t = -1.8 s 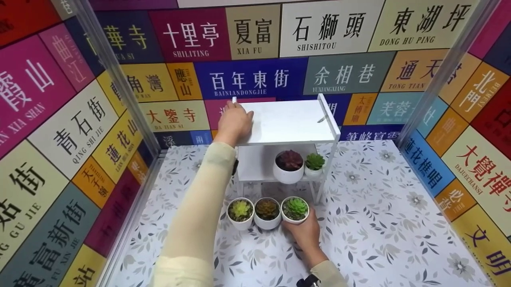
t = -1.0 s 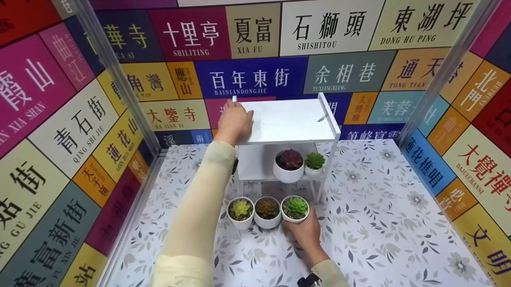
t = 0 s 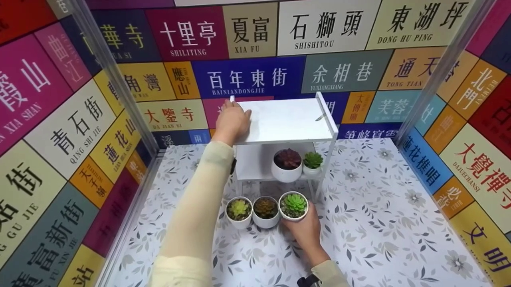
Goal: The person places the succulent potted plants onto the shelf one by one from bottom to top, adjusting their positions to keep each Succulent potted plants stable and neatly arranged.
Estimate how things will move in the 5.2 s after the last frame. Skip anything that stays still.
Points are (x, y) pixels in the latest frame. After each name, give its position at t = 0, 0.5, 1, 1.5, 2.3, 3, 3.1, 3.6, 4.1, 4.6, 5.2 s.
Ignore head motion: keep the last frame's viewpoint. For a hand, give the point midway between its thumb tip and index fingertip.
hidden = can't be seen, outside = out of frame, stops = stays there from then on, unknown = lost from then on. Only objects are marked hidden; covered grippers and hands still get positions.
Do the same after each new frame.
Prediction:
green succulent in white pot: (293, 207) (291, 206) (288, 205) (286, 203) (278, 200) (274, 193) (273, 191) (269, 189) (268, 184) (265, 180) (262, 178)
right hand: (298, 206) (296, 204) (294, 203) (291, 201) (282, 197) (277, 190) (277, 189) (274, 186) (273, 182) (269, 178) (267, 175)

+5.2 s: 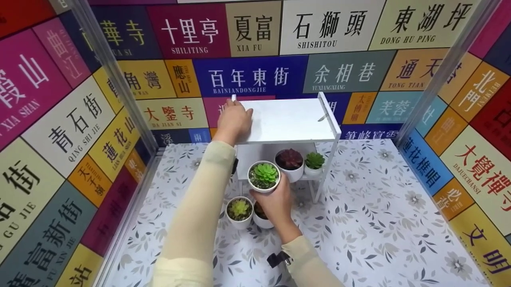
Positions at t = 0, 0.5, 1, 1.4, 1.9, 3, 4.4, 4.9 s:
green succulent in white pot: (263, 178) (262, 177) (261, 174) (259, 173) (259, 172) (260, 169) (256, 165) (253, 162)

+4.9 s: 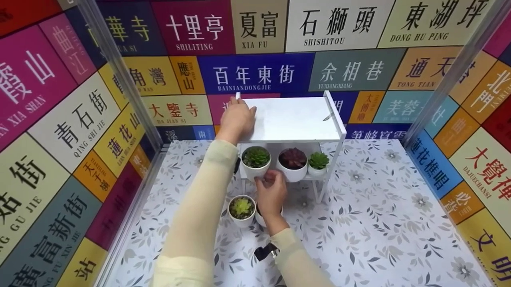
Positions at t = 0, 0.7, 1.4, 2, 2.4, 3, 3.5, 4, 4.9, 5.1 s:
orange-brown succulent in white pot: (259, 216) (259, 216) (259, 216) (259, 216) (259, 216) (268, 211) stops
right hand: (267, 171) (268, 172) (265, 182) (265, 193) (265, 197) (265, 201) (268, 202) (271, 203) stops

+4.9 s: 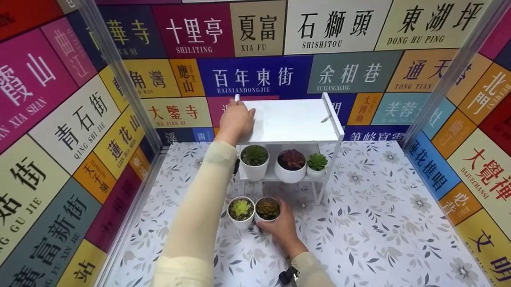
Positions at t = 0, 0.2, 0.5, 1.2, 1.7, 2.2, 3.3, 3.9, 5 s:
orange-brown succulent in white pot: (267, 210) (267, 210) (268, 211) (268, 211) (268, 211) (268, 211) (271, 205) (272, 204) (274, 199)
right hand: (272, 206) (273, 206) (273, 207) (273, 208) (274, 208) (274, 208) (277, 203) (277, 201) (279, 197)

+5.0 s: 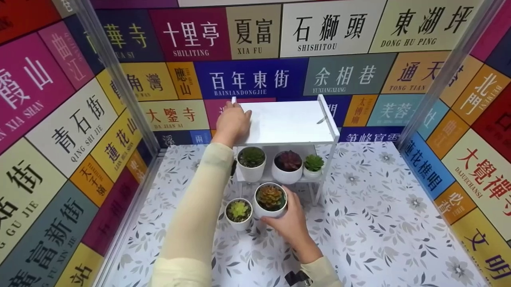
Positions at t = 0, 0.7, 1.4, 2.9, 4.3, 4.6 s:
orange-brown succulent in white pot: (271, 200) (273, 198) (278, 194) (289, 183) (304, 173) (308, 168)
right hand: (276, 198) (277, 196) (283, 191) (294, 181) (310, 172) (312, 167)

